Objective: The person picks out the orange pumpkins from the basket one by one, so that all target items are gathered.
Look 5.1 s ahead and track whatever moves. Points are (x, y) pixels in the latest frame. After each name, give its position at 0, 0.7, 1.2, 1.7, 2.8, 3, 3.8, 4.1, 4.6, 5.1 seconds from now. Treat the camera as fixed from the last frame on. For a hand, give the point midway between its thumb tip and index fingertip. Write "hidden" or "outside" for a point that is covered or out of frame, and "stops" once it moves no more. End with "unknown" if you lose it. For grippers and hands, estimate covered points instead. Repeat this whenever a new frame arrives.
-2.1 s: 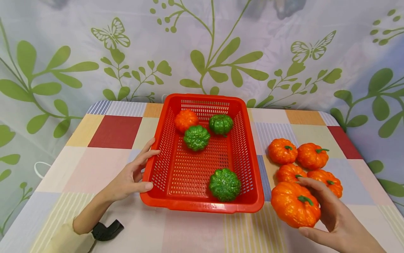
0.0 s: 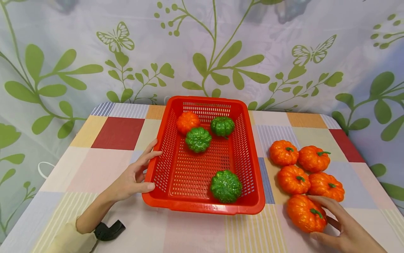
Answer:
right hand: (312, 216) (313, 217) (321, 217) (318, 213) (262, 171) (253, 156) (202, 116) (194, 115) (190, 118) (191, 118)

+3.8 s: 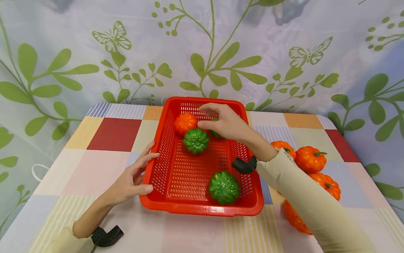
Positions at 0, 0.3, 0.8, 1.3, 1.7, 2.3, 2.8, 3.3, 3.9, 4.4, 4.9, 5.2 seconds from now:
orange pumpkin: (186, 124) (186, 124) (186, 124) (185, 124) (185, 124) (185, 120) (190, 118) (193, 124) (200, 137) (220, 152) (231, 161) (240, 173)
right hand: (200, 117) (192, 116) (188, 119) (189, 119) (190, 120) (189, 119) (193, 118) (197, 125) (199, 135) (224, 148) (234, 165) (247, 178)

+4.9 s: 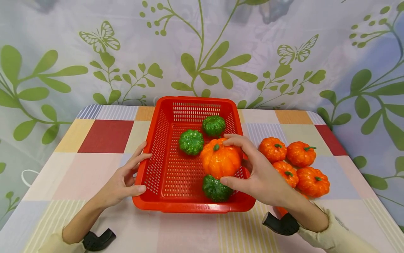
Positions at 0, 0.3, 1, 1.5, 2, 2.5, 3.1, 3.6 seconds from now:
orange pumpkin: (221, 159) (231, 170) (293, 183) (333, 196) (340, 211) (336, 216) (331, 215) (329, 216)
right hand: (225, 163) (238, 175) (300, 185) (336, 197) (345, 212) (340, 216) (334, 216) (332, 216)

